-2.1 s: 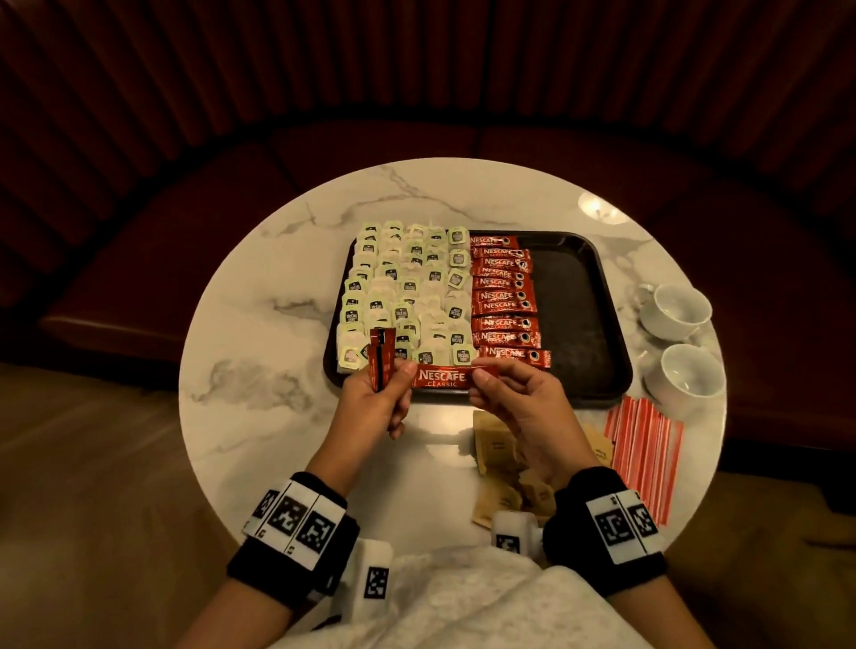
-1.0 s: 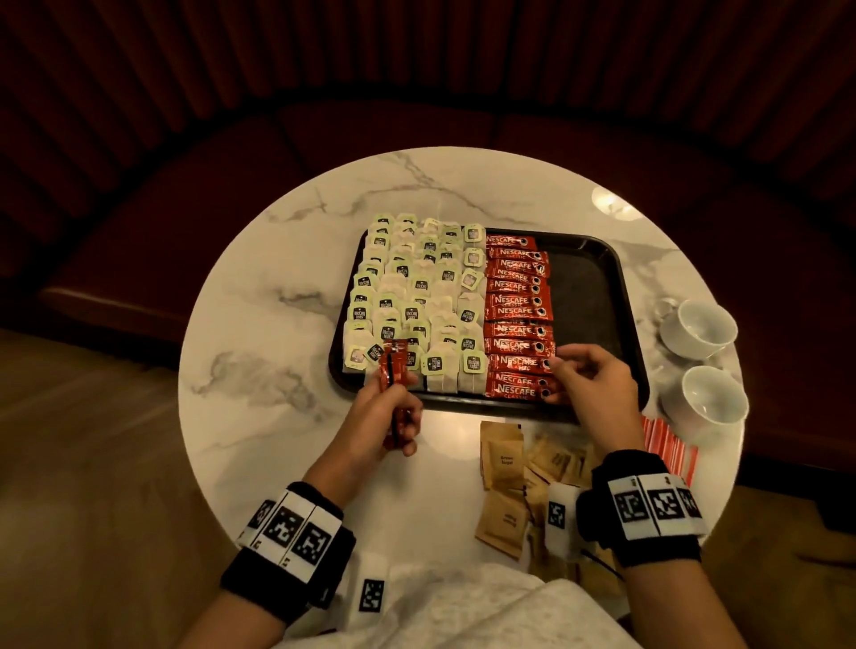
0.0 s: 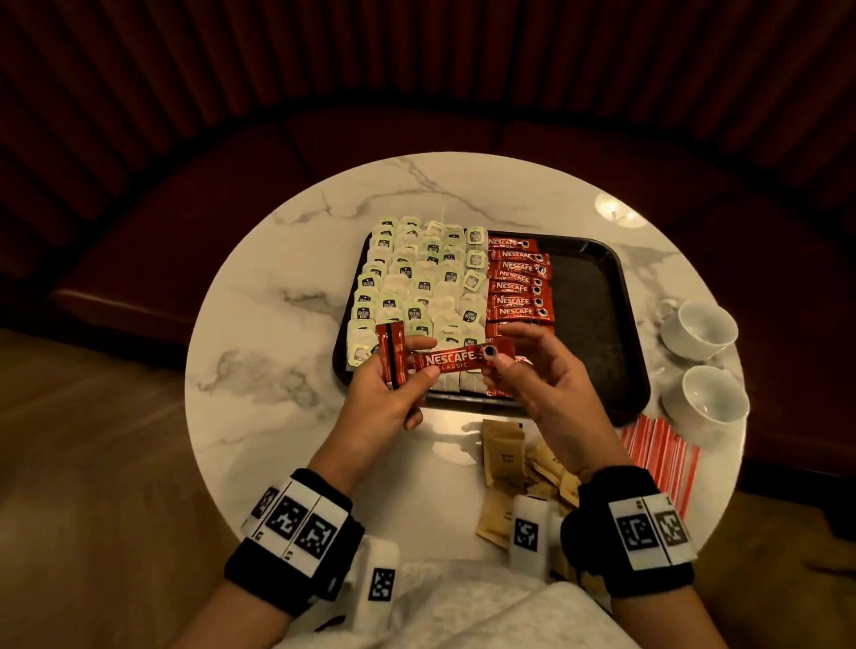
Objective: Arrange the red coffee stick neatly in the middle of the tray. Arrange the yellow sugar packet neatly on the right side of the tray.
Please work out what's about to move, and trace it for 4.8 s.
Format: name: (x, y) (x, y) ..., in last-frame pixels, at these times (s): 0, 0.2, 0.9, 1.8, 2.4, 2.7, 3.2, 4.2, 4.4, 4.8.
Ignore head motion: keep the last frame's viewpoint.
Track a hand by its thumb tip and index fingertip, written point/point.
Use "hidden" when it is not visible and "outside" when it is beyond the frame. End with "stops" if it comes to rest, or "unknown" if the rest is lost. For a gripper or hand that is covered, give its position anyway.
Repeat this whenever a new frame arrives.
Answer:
red Nescafe coffee stick: (463, 357) (469, 361) (524, 382) stops
red Nescafe coffee stick: (392, 361) (389, 359) (391, 379) (466, 395) (531, 371) (526, 392) (524, 392) stops
left hand: (433, 369)/(434, 345) (432, 368)/(432, 355) (415, 379)/(424, 380) (481, 407)/(484, 368) (437, 388)/(442, 374) (365, 467)/(372, 475) unknown
right hand: (504, 360)/(499, 335) (507, 362)/(504, 343) (543, 381)/(550, 370) (500, 391)/(491, 373) (572, 373)/(565, 362) (554, 390)/(549, 382) unknown

